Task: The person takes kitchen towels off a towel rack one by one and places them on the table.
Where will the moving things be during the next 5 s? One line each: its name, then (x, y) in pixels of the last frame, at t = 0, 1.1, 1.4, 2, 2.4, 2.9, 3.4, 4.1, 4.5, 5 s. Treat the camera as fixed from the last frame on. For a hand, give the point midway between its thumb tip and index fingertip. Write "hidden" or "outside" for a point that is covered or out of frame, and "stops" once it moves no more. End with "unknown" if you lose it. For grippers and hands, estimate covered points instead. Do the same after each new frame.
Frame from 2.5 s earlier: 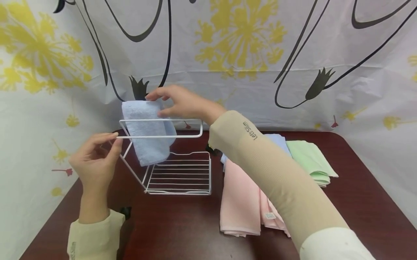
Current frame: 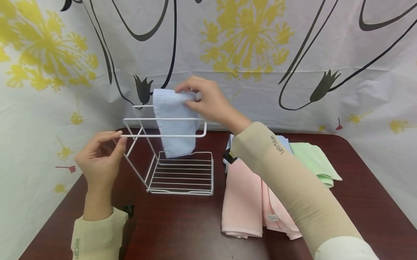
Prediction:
light blue towel: (176, 122) (199, 101) (206, 95) (224, 88) (241, 86) (261, 106) (286, 135) (329, 170) (344, 194) (343, 218)
right hand: (184, 96) (224, 84) (237, 84) (259, 83) (276, 82) (294, 95) (314, 117) (353, 139) (361, 156) (352, 179)

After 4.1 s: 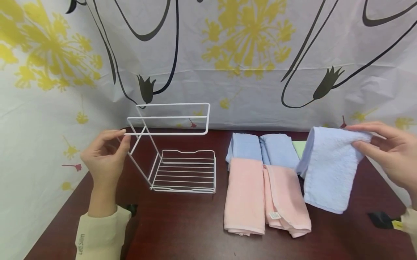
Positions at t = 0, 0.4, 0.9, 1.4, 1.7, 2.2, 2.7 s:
light blue towel: (331, 168) (346, 192) (346, 216) (327, 202) stops
right hand: (355, 137) (364, 153) (355, 177) (332, 169) (326, 167) (323, 171) (321, 173)

